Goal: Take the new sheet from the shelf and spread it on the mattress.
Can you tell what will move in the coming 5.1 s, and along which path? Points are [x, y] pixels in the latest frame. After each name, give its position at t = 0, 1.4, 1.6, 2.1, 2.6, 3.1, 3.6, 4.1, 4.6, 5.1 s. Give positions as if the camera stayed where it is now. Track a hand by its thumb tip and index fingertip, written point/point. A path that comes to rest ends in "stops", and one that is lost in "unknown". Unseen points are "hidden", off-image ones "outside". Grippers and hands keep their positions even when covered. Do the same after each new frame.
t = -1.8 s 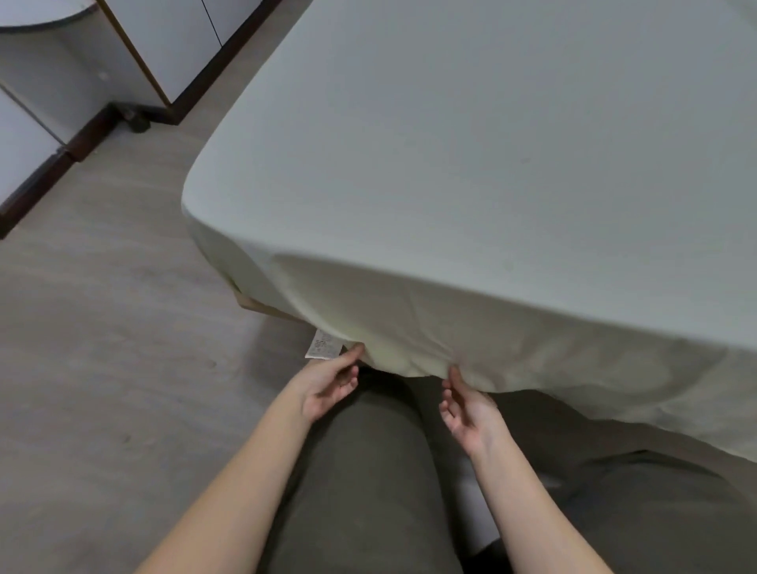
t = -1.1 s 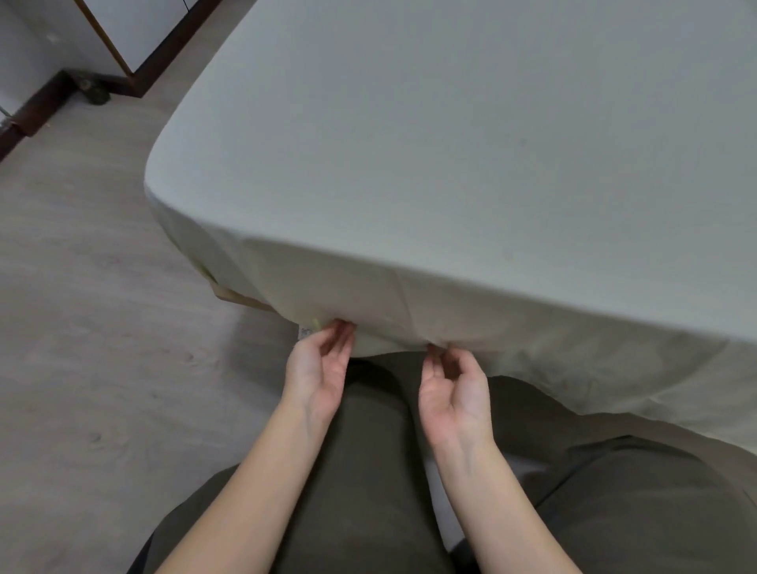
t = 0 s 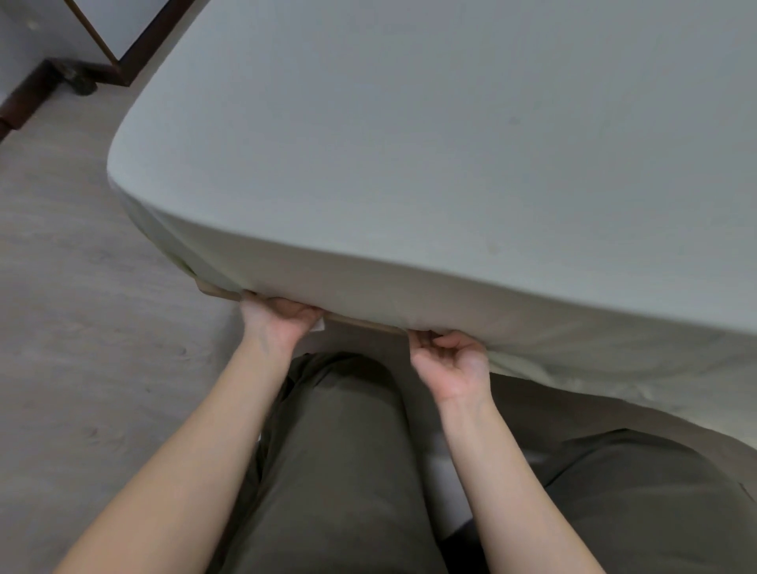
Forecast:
pale yellow bed sheet: [450, 172] [534, 172] [549, 163] outside outside outside outside outside outside outside
left hand: [267, 272]/[299, 262] [378, 315]/[383, 290] [381, 310]/[390, 289] outside outside outside outside outside outside outside
right hand: [434, 351]/[445, 318] [471, 350]/[485, 345] [542, 363]/[540, 358] outside outside outside outside outside outside outside

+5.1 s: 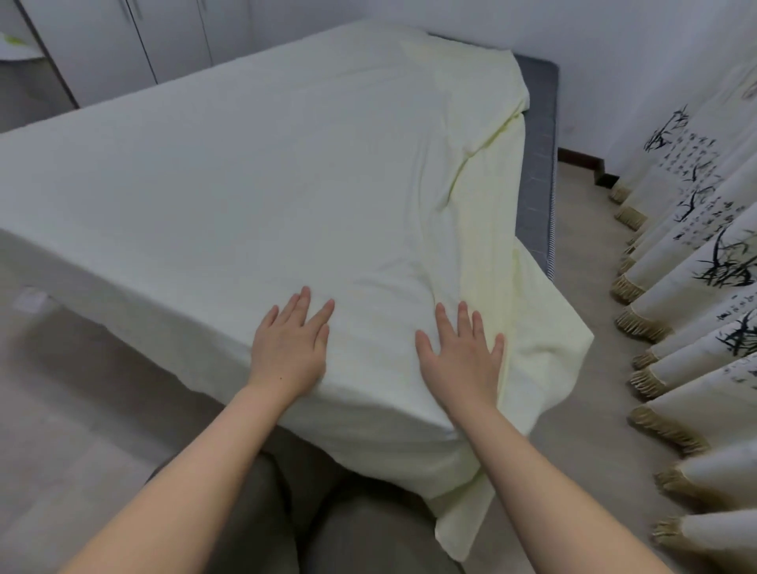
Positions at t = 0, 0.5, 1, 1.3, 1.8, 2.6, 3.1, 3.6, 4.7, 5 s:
pale yellow bed sheet: [307, 213] [325, 244] [333, 264] [334, 274] [327, 266] [326, 258] [329, 251] [328, 246] [320, 258] [322, 257]
left hand: [322, 321]/[328, 296] [388, 441]/[321, 386] [359, 438]/[356, 444] [345, 435]/[351, 442] [336, 437]/[343, 439] [273, 410]/[278, 398] [258, 411]/[281, 397] [286, 392]/[329, 391] [188, 347]/[190, 338] [180, 367]/[208, 346]
right hand: [422, 331]/[442, 303] [525, 391]/[534, 392] [642, 435]/[616, 450] [605, 463]/[594, 483] [537, 434]/[523, 455] [365, 444]/[363, 430] [355, 461]/[363, 420] [360, 428]/[363, 409] [368, 420]/[362, 407] [369, 416]/[360, 404]

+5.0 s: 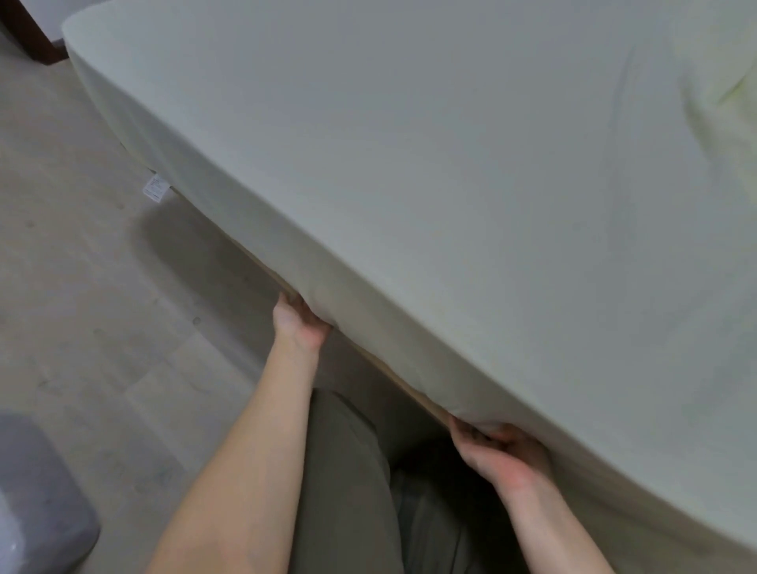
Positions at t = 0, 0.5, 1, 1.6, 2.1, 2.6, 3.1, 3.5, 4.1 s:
pale yellow bed sheet: [467, 201] [459, 209] [454, 206] [464, 202] [471, 195] [492, 221] [517, 235] [520, 249] [514, 237]
left hand: [282, 294]/[312, 278] [318, 318]/[327, 309] [325, 324]/[347, 311] [348, 342]/[353, 335] [406, 416]/[405, 402] [510, 469]/[523, 466] [480, 433]/[500, 448] [501, 434]/[511, 434] [490, 462]/[498, 458]
right hand: [483, 411]/[473, 393] [480, 413]/[477, 396] [483, 412]/[476, 391] [476, 439]/[477, 405] [479, 448]/[488, 439] [593, 518]/[601, 515] [588, 527]/[606, 513] [596, 536]/[624, 524] [631, 499]/[658, 493]

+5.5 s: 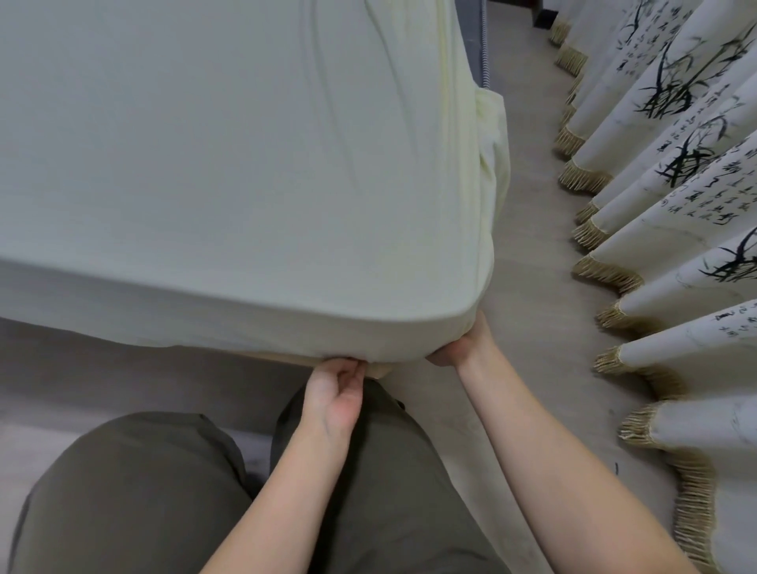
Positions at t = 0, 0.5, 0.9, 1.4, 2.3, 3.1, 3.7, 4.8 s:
pale yellow bed sheet: [248, 172] [229, 160] [215, 153] [226, 147] [228, 153] [186, 111] [186, 111] [225, 127]
left hand: [354, 370]/[345, 349] [354, 362]/[349, 349] [351, 360]/[349, 352] [191, 361]/[192, 357] [102, 317]/[142, 316] [270, 244]/[281, 213] [324, 268]/[318, 259] [568, 101]/[556, 91]
right hand: [437, 292]/[424, 294] [445, 297]/[440, 293] [362, 376]/[361, 362] [346, 373]/[349, 352] [153, 367]/[133, 358] [391, 241]/[385, 200] [397, 239]/[389, 204] [512, 28]/[507, 29]

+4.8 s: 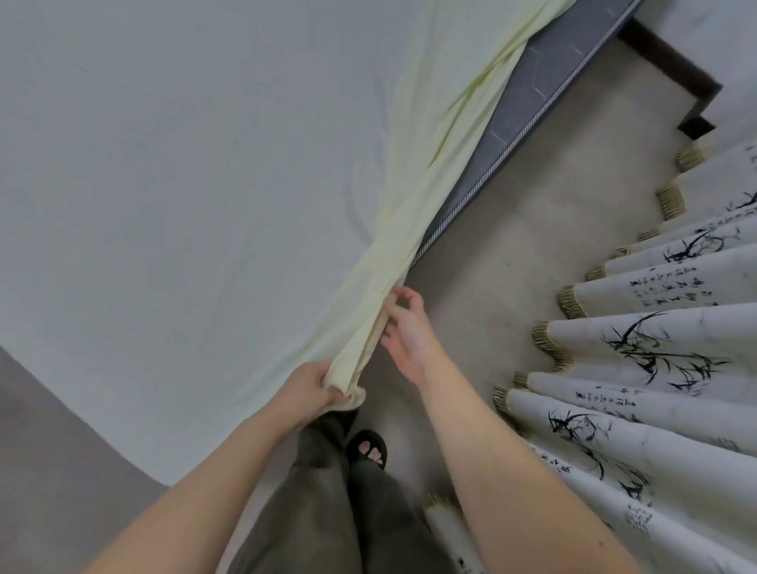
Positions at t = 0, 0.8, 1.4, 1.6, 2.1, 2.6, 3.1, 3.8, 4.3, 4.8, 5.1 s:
pale yellow bed sheet: [207, 195] [261, 148] [301, 126] [311, 120] [361, 107] [379, 66] [399, 26] [414, 3] outside outside outside
left hand: [349, 401]/[352, 385] [422, 292]/[426, 293] [500, 202]/[506, 200] [523, 219]/[511, 205] [614, 121]/[597, 131] [646, 107]/[652, 97] [634, 83]/[642, 71] outside outside outside outside
right hand: [380, 300]/[387, 291] [468, 196]/[460, 206] [502, 207]/[484, 217] [501, 117]/[485, 128] [607, 127]/[604, 129] [620, 57]/[594, 69] outside outside outside outside outside

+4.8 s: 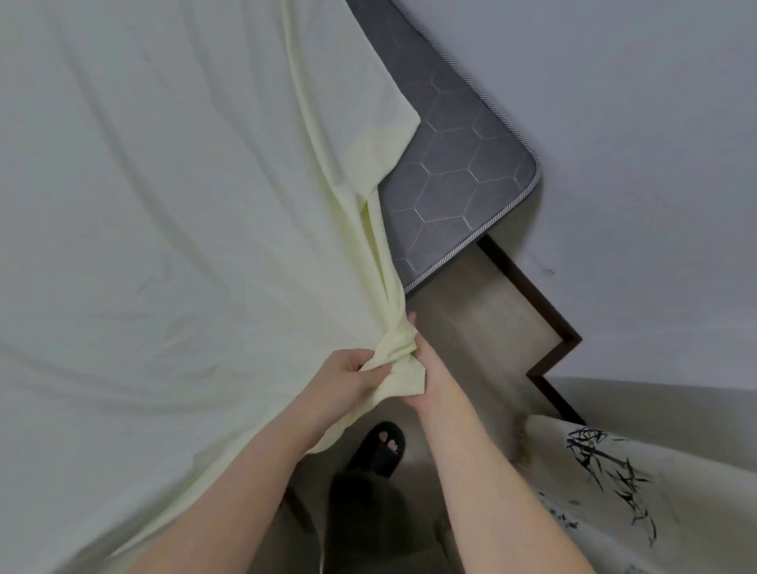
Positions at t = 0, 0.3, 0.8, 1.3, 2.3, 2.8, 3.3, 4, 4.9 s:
pale yellow bed sheet: [183, 254] [255, 231] [295, 148] [308, 134] [366, 163] [350, 186] [356, 211] [349, 212] [343, 212]
left hand: [392, 364]/[401, 380] [410, 347]/[412, 367] [476, 274]/[479, 263] [502, 272]/[501, 265] [458, 269]/[434, 218] [416, 275]/[431, 227] [425, 270]/[436, 220] [431, 262]/[437, 221] [426, 282]/[431, 278]
right hand: [406, 314]/[370, 328] [505, 248]/[510, 233] [538, 238]/[508, 266] [471, 236]/[467, 236] [545, 213]/[551, 218] [508, 221]/[513, 220] [456, 269]/[458, 268] [458, 248]/[454, 247] [483, 220]/[470, 227]

